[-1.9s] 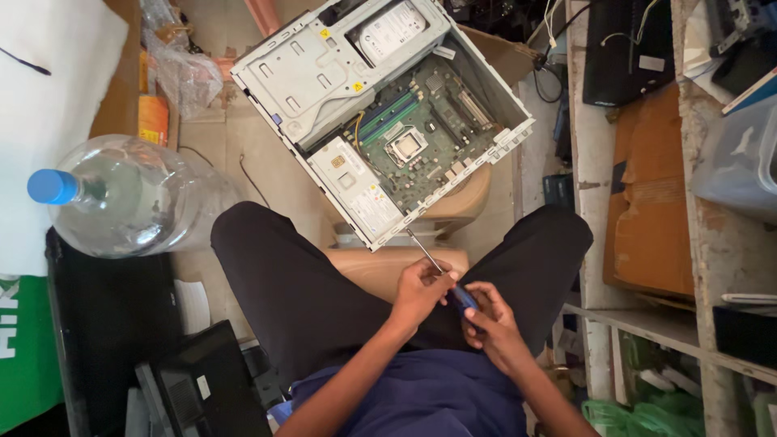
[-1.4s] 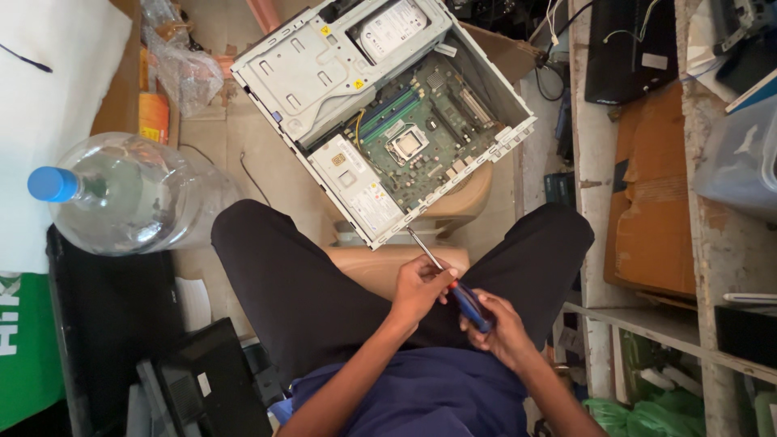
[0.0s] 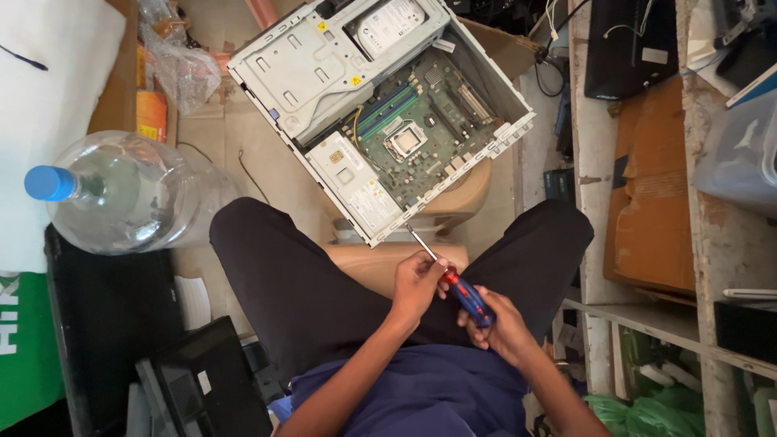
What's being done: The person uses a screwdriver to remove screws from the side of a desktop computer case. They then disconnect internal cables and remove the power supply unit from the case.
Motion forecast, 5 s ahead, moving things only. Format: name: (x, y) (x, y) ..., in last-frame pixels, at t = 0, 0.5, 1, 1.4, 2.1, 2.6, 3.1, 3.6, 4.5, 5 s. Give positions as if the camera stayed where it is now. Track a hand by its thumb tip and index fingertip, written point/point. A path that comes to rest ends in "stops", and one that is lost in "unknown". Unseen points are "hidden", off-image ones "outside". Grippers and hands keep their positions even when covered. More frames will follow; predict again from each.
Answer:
left hand: (444, 261)/(448, 267) (440, 256)/(445, 265) (439, 253)/(444, 261) (458, 270)/(452, 264) (457, 271)/(457, 267) (460, 271)/(457, 268) (457, 269)/(457, 265) (456, 268)/(453, 266) (435, 249)/(435, 249) (402, 229)/(404, 224)
right hand: (484, 286)/(460, 291) (466, 305)/(466, 283) (476, 298)/(471, 285) (482, 291)/(468, 287) (481, 291)/(466, 284) (461, 304)/(473, 283) (477, 296)/(470, 289) (487, 286)/(464, 297) (482, 291)/(463, 288) (467, 301)/(461, 288)

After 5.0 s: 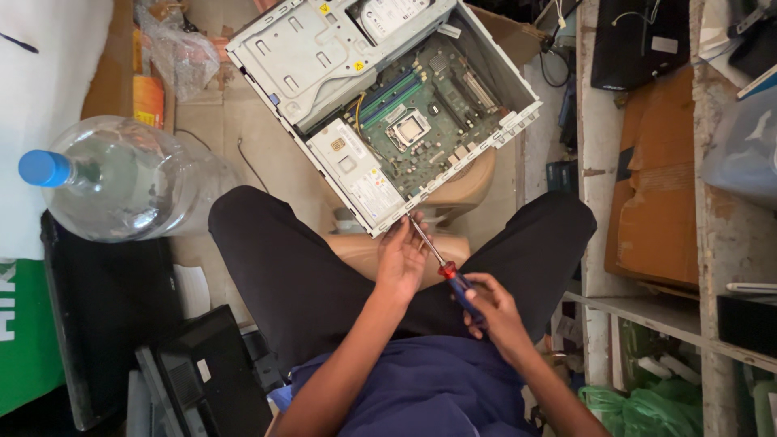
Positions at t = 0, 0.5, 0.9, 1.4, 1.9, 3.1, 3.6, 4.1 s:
right hand: (470, 293)/(463, 281) (458, 305)/(462, 281) (459, 307)/(465, 281) (464, 303)/(460, 280) (467, 299)/(457, 280) (469, 294)/(454, 280) (467, 299)/(459, 281) (463, 301)/(462, 280)

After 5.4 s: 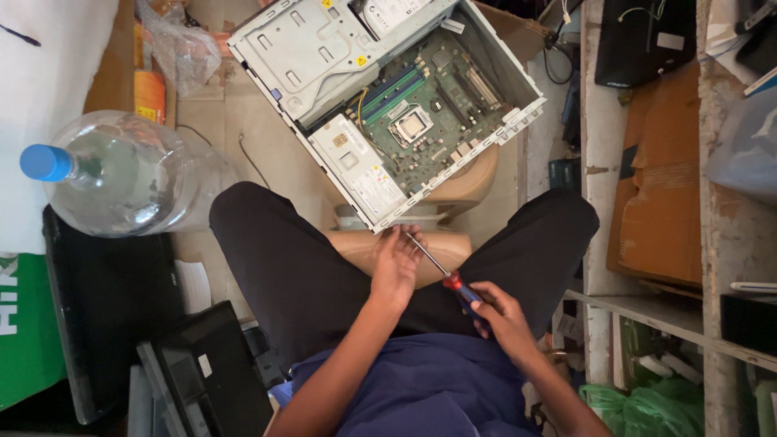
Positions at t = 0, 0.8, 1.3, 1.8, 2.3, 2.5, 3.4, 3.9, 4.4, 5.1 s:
screwdriver with blue and red handle: (450, 279) (443, 305) (443, 307) (441, 308) (441, 307) (440, 306) (426, 287) (426, 282) (427, 285) (420, 288)
small metal screw: (406, 233) (452, 249) (459, 253) hidden hidden hidden hidden hidden hidden hidden
left hand: (396, 228)/(401, 229) (439, 244)/(442, 258) (450, 253)/(447, 262) (451, 255)/(443, 263) (448, 253)/(438, 265) (448, 252)/(436, 264) (388, 235)/(407, 241) (394, 237)/(406, 235) (391, 237)/(404, 236) (396, 241)/(406, 247)
right hand: (474, 302)/(467, 288) (452, 259)/(448, 243) (466, 256)/(464, 252) unknown

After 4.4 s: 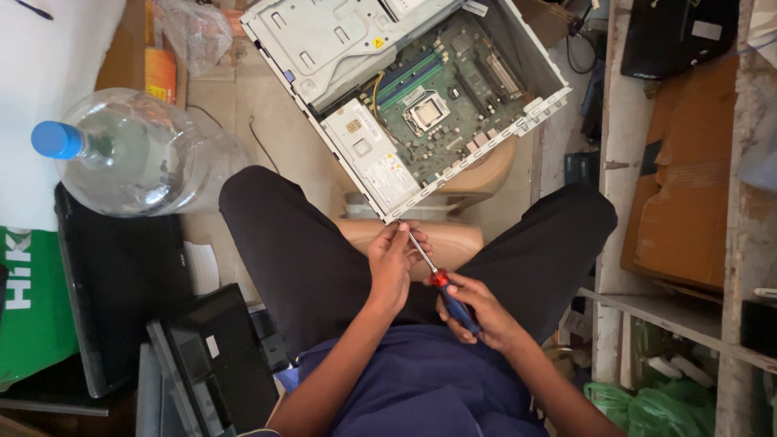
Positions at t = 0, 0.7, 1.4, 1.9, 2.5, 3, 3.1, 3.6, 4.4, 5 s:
right hand: (450, 289)/(429, 282) (452, 292)/(428, 291) (451, 298)/(426, 297) (447, 303)/(427, 298) (447, 309)/(440, 293) (448, 309)/(443, 293) (447, 309)/(443, 292) (451, 307)/(442, 291) (445, 314)/(443, 292) (452, 308)/(443, 288)

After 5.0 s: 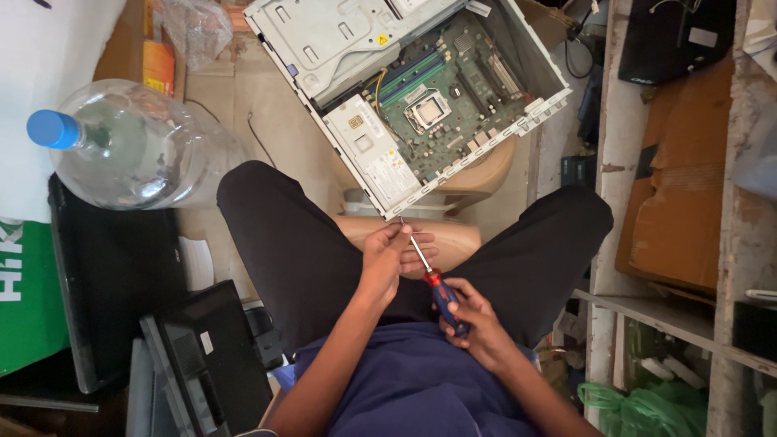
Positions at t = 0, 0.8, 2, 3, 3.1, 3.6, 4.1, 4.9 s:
right hand: (450, 306)/(442, 286) (446, 308)/(447, 284) (455, 303)/(445, 291) (461, 299)/(440, 293) (465, 297)/(439, 295) (451, 307)/(453, 289) stops

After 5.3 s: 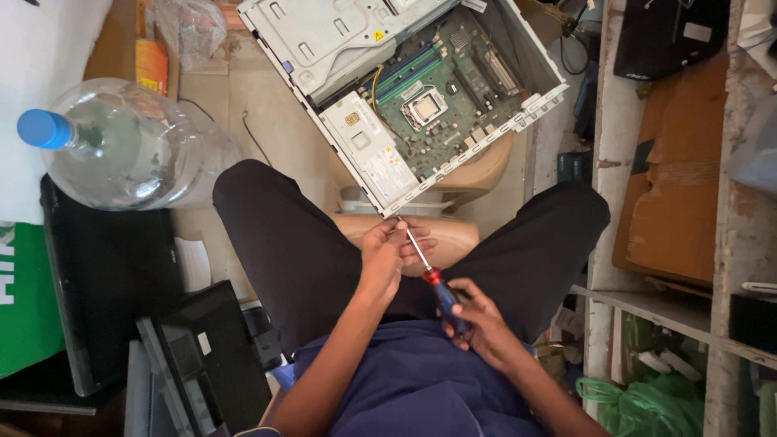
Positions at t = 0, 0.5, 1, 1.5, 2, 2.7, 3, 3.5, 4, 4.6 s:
screwdriver with blue and red handle: (431, 276) (431, 274) (434, 275) (434, 272) (432, 274) (430, 274) (434, 271) (429, 275) (423, 270) (431, 300)
left hand: (403, 222)/(415, 225) (401, 222)/(414, 222) (400, 224)/(410, 213) (400, 226)/(404, 212) stops
right hand: (454, 306)/(448, 289) (460, 300)/(442, 291) (464, 293)/(439, 291) (453, 301)/(446, 285) (446, 306)/(445, 287) (452, 300)/(438, 287) (445, 303)/(445, 282) (447, 303)/(440, 286) (441, 261)/(447, 252) (395, 218)/(402, 211)

